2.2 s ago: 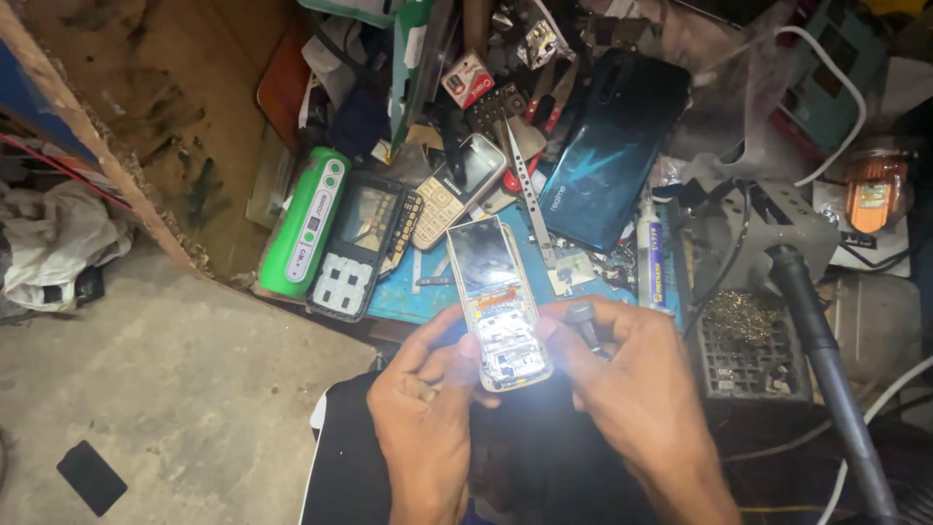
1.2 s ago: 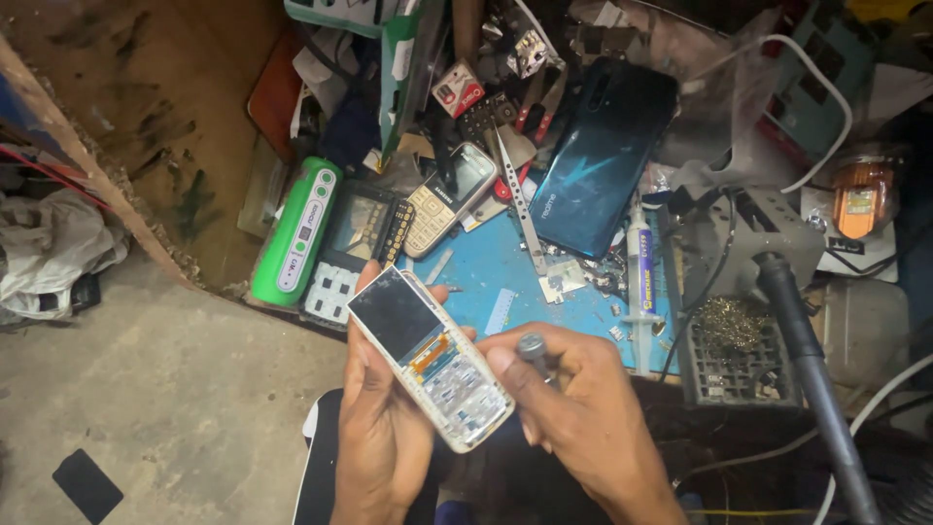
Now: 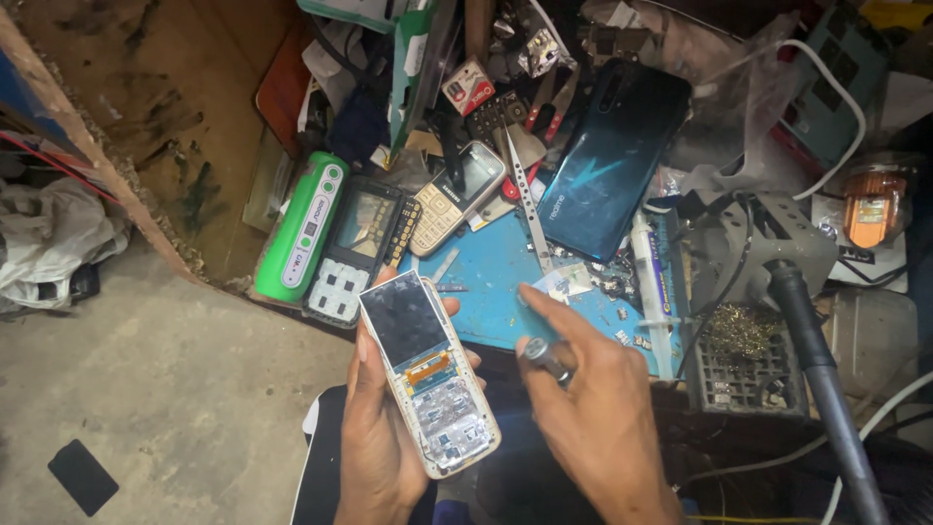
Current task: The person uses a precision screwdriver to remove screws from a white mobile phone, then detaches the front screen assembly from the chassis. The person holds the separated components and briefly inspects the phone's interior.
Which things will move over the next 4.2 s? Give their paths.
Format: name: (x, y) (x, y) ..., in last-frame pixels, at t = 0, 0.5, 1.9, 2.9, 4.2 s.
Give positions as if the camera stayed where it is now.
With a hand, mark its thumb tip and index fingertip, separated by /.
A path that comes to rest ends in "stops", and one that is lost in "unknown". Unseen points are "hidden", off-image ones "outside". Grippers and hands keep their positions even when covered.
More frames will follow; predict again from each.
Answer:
white mobile phone chassis: (429, 373) (473, 386) (445, 379) (427, 391) (371, 416)
silver precision screwdriver: (550, 362) (599, 334) (605, 310) (497, 281) (501, 281)
small translucent plastic strip: (547, 287) (564, 279) (557, 290) hidden (563, 278)
left hand: (359, 339)/(389, 278) (411, 341)/(443, 280) (368, 346)/(407, 276) (357, 343)/(402, 284) (303, 380)/(350, 318)
right hand: (530, 348)/(537, 278) (547, 319)/(542, 295) (563, 325)/(566, 282) (487, 307)/(495, 255) (360, 316)/(333, 261)

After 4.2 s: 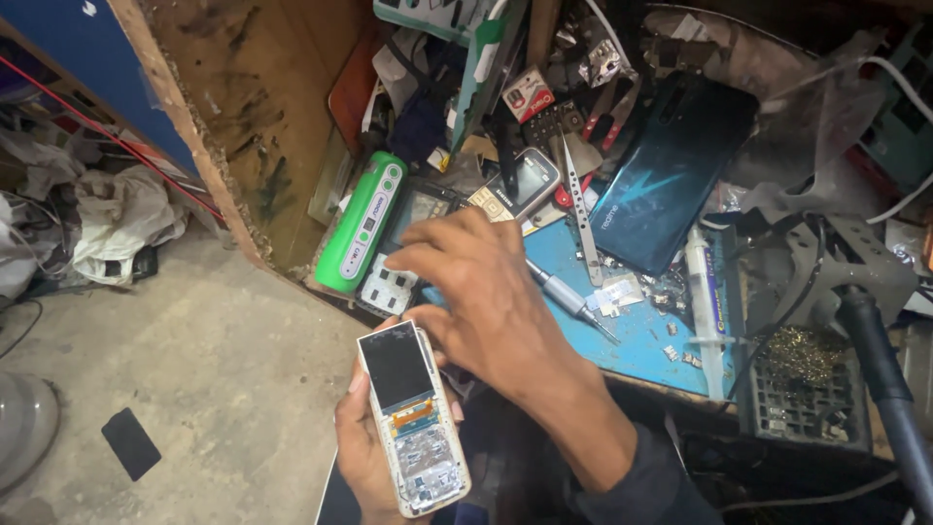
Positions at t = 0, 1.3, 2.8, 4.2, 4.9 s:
white mobile phone chassis: (413, 419) (449, 408) (491, 350) (488, 335) (560, 315)
black phone front cover with keypad: (405, 254) (556, 251) (493, 326) (503, 321) (583, 281)
left hand: (350, 377)/(397, 320) (392, 363)/(425, 306) (435, 316)/(461, 281) (467, 331)/(446, 278) (588, 291)/(537, 227)
right hand: (412, 318)/(392, 263) (610, 248)/(609, 233) (536, 344)/(544, 325) (509, 374)/(523, 305) (607, 325)/(563, 288)

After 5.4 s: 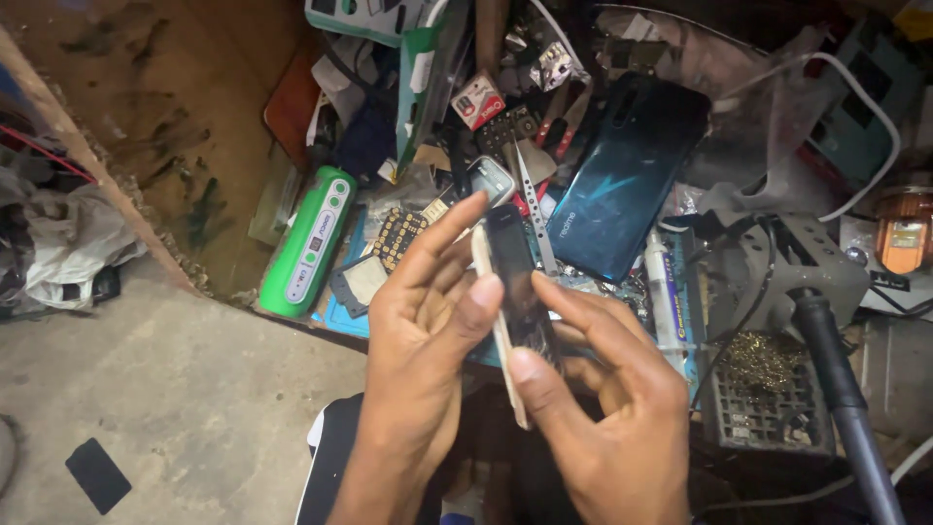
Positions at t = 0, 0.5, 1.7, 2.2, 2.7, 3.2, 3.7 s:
white mobile phone chassis: (500, 324) (509, 309) (418, 325) (398, 336) (397, 334) (413, 326) (434, 332)
black phone front cover with keypad: (523, 303) (520, 305) (421, 316) (401, 330) (398, 328) (432, 319) (459, 295)
left hand: (501, 285)/(483, 200) (465, 279)/(478, 206) (341, 282)/(365, 203) (345, 287)/(366, 219) (295, 278)/(361, 217) (351, 272)/(398, 200) (460, 301)/(406, 215)
right hand: (519, 359)/(538, 281) (490, 371)/(543, 280) (473, 377)/(476, 319) (453, 384)/(454, 335) (462, 376)/(459, 326) (431, 405)/(455, 307) (491, 377)/(459, 321)

